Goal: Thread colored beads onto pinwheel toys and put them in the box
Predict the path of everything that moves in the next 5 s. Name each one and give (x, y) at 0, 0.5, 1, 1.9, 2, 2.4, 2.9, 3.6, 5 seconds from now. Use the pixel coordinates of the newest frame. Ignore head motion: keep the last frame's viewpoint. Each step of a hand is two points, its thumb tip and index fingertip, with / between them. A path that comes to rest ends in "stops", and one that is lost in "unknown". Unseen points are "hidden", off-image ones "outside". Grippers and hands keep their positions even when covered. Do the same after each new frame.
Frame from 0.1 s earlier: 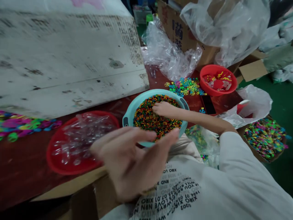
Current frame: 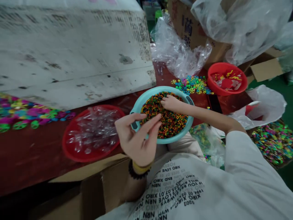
clear plastic toy tube: hidden hidden (159, 117) (160, 106) (161, 104) (169, 100) (177, 94) (165, 104) (145, 140)
yellow pinwheel top with blue cap: hidden hidden hidden hidden hidden hidden hidden (155, 86) (114, 139)
left hand: (157, 126)/(156, 118) (144, 125)/(146, 122) (146, 125)/(146, 121) (144, 120)/(147, 118) (145, 107)/(149, 105) (174, 82)/(177, 83) (174, 81)/(174, 79) (156, 90)/(165, 93) (120, 146)/(136, 130)
right hand: (164, 108)/(165, 110) (160, 110)/(159, 111) (160, 120)/(157, 121) (162, 111)/(160, 108) (163, 110)/(160, 107) (170, 105)/(168, 103) (178, 94)/(175, 95) (167, 103)/(162, 103) (144, 132)/(144, 131)

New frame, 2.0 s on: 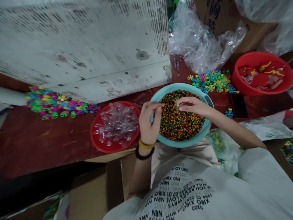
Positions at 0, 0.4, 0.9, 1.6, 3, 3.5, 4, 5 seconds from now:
clear plastic toy tube: (177, 104) (186, 100) (197, 93) (183, 105) (159, 143) (152, 215) (161, 213) hidden
yellow pinwheel top with blue cap: hidden hidden hidden (172, 84) (130, 141) (127, 216) outside hidden
left hand: (161, 107)/(165, 106) (192, 77)/(195, 78) (192, 76)/(192, 74) (173, 89)/(183, 92) (135, 152)/(151, 132) outside/(155, 203) outside (107, 148)/(106, 144)
right hand: (179, 111)/(176, 107) (188, 106)/(185, 103) (197, 93)/(194, 93) (185, 105)/(179, 104) (159, 134)/(159, 131) unknown

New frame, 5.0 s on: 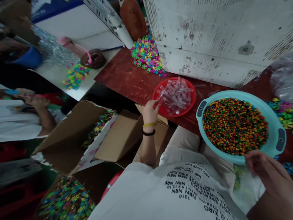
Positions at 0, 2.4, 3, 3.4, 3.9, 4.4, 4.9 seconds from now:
left hand: (159, 105)/(160, 101) (206, 119)/(209, 116) (208, 122)/(211, 119) (208, 122)/(212, 120) (208, 123)/(213, 121) (208, 123)/(212, 121) (223, 119)/(227, 117)
right hand: (257, 156)/(247, 157) (233, 118)/(233, 122) (229, 120)/(231, 119) (222, 119)/(222, 120) (232, 136)/(240, 139) (222, 116)/(220, 116) (235, 120)/(231, 117)

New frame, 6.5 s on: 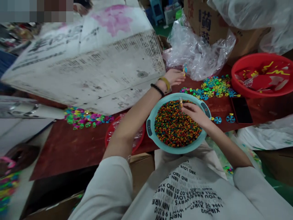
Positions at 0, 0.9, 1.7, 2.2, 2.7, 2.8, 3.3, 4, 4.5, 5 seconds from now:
clear plastic toy tube: (181, 104) (165, 123) (147, 145) (160, 156) (96, 207) (84, 216) hidden hidden hidden hidden
blue pinwheel top with yellow cap: (185, 70) (151, 114) (125, 139) (146, 147) outside outside hidden hidden hidden hidden
left hand: (185, 74)/(186, 77) (156, 121)/(163, 116) (130, 145)/(142, 138) (138, 166)/(156, 151) unknown
right hand: (180, 109)/(179, 108) (166, 125)/(164, 123) (147, 136)/(149, 145) (158, 159)/(166, 152) outside/(146, 208) (158, 211)/(156, 203) (194, 144)/(196, 150) (155, 149)/(151, 147) (176, 115)/(176, 116) (175, 110)/(174, 111)

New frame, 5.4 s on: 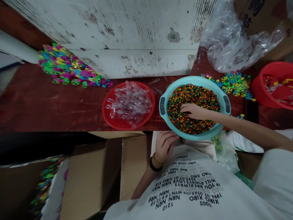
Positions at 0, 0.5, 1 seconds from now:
right hand: (186, 113)/(179, 114) (199, 113)/(196, 115) (183, 103)/(182, 102)

